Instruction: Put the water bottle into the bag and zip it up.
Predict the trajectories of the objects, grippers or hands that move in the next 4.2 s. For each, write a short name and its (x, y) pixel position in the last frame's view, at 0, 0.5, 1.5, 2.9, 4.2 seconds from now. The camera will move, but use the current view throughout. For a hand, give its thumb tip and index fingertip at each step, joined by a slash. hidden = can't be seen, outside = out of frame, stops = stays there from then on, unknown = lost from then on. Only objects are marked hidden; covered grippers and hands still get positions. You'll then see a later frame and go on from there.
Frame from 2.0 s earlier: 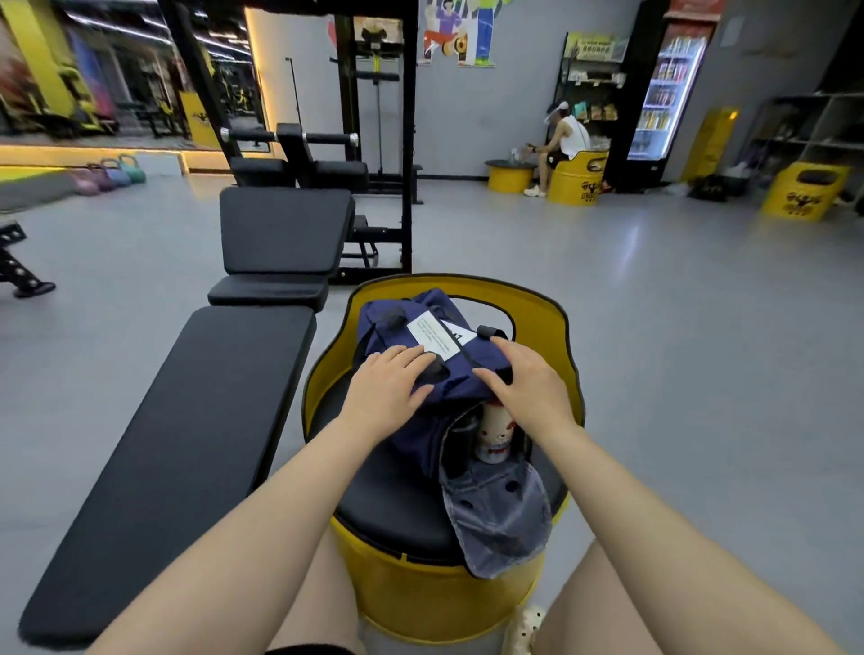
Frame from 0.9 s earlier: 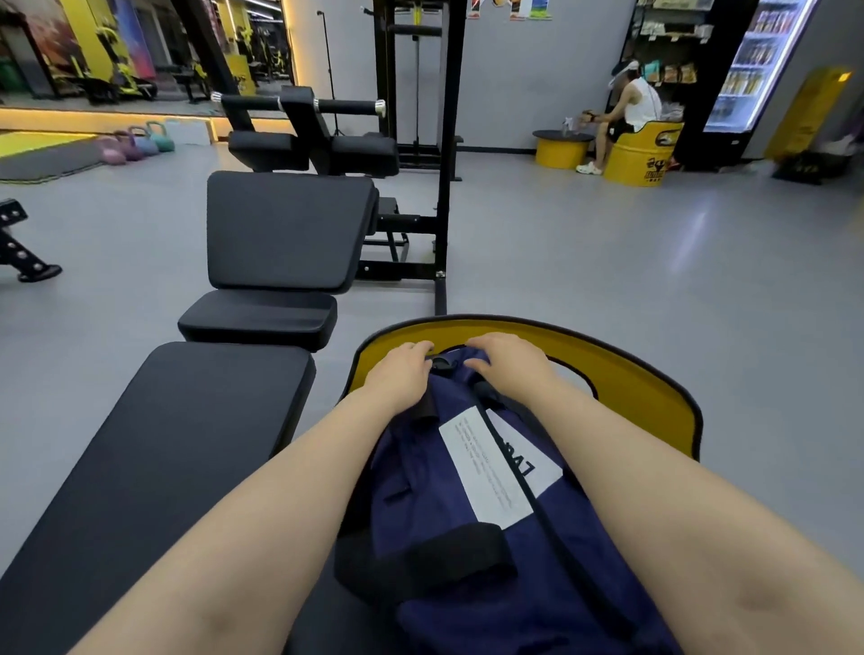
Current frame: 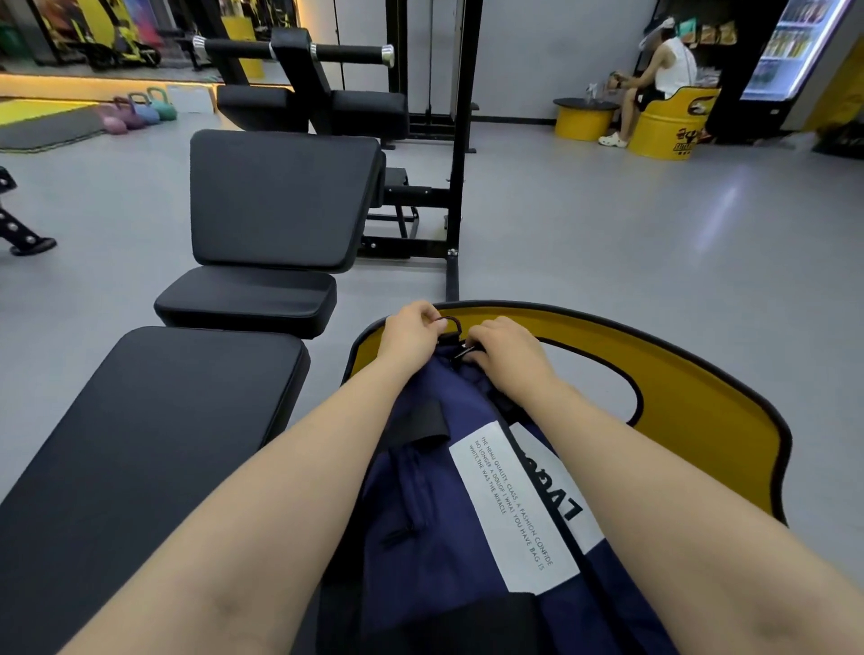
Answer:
navy blue duffel bag: (493, 540) (501, 532) (507, 574) (520, 560) (547, 638)
left hand: (443, 319)/(439, 323) (426, 305)/(425, 311) (484, 395)/(462, 397) (472, 410)/(480, 439) (617, 653)/outside
right hand: (467, 346)/(472, 341) (485, 376)/(491, 375) (503, 417)/(489, 401) (575, 524)/(592, 521) outside

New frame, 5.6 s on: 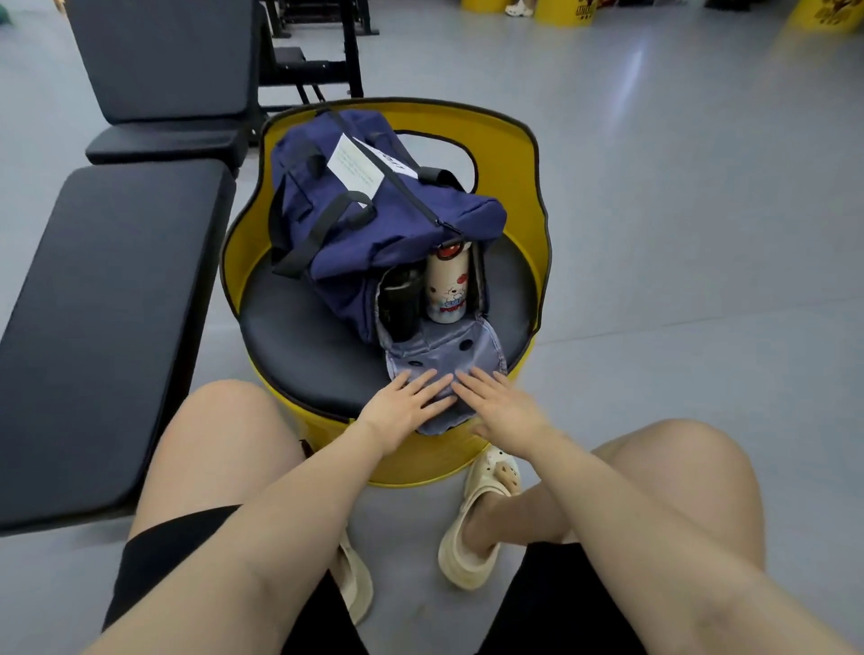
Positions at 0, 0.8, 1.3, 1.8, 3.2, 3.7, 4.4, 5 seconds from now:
left hand: (414, 418)/(457, 387) (433, 401)/(440, 389) (397, 354)/(404, 352) (420, 258)/(456, 214) (443, 230)/(436, 221) (439, 230)/(437, 219) (441, 235)/(436, 223) (441, 239)/(437, 224)
right hand: (469, 416)/(451, 371) (480, 440)/(462, 389) (503, 341)/(490, 329) (475, 281)/(468, 276) (457, 239)/(459, 227) (477, 287)/(500, 268) (474, 314)/(481, 316) (494, 300)/(485, 303)

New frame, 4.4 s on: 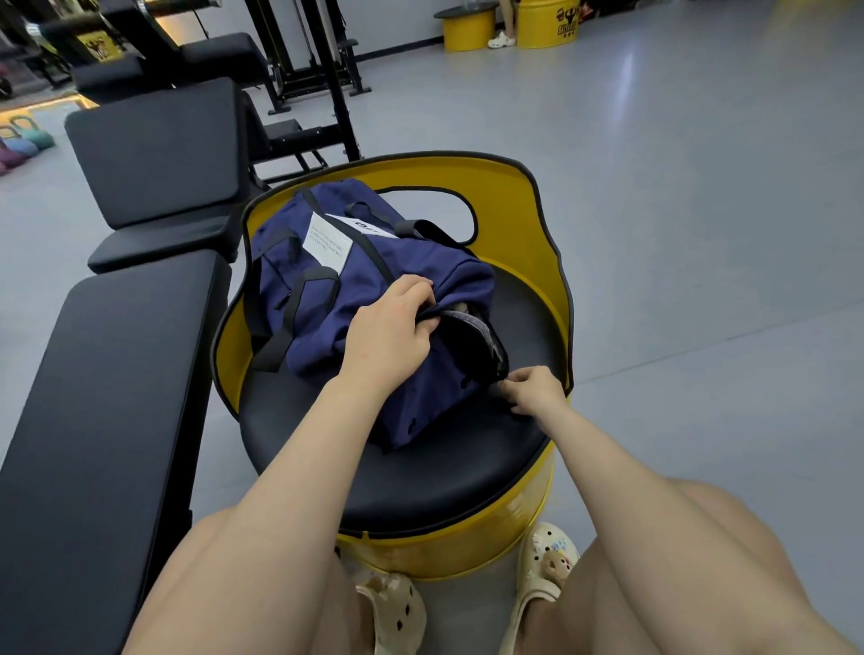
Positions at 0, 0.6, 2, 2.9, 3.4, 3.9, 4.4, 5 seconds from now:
navy blue duffel bag: (375, 300) (374, 299) (368, 293) (370, 303) (358, 312) (348, 309) (353, 310) (355, 306)
left hand: (433, 313)/(426, 300) (434, 318)/(427, 301) (467, 302)/(459, 336) (409, 326)/(417, 362) (350, 373)/(362, 403) (353, 382)/(360, 407) (357, 424)/(371, 438) (361, 445)/(373, 467)
right hand: (492, 383)/(500, 385) (511, 368)/(501, 374) (473, 317)/(458, 319) (479, 305)/(475, 299) (459, 318)/(471, 320) (378, 357)/(382, 388) (349, 388)/(371, 413) (366, 391)/(375, 415)

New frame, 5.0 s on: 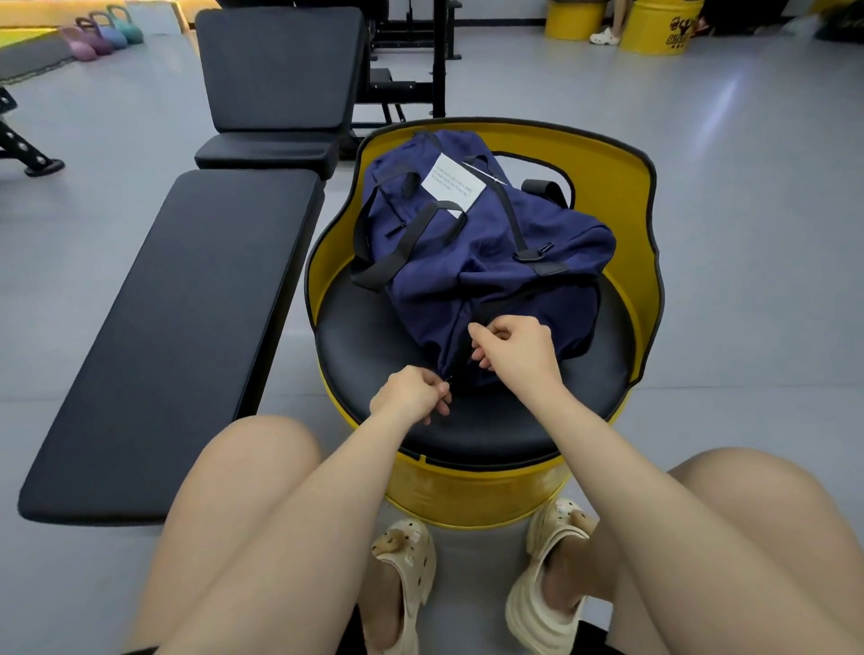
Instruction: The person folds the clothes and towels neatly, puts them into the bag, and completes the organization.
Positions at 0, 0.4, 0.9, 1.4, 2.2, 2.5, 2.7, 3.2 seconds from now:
navy blue duffel bag: (479, 246) (478, 247) (476, 243) (478, 242) (476, 248) (477, 253) (477, 250) (473, 272)
left hand: (444, 376)/(452, 397) (445, 381)/(448, 403) (404, 277)/(402, 239) (460, 247)/(477, 202) (432, 187)/(465, 152) (443, 180)/(460, 181) (437, 175)/(448, 181) (447, 177)/(441, 188)
right hand: (474, 325)/(476, 349) (472, 325)/(476, 350) (490, 262)/(512, 258) (472, 277)/(469, 247) (463, 202)/(506, 184) (502, 217)/(503, 211) (517, 208)/(504, 206) (543, 172)/(516, 168)

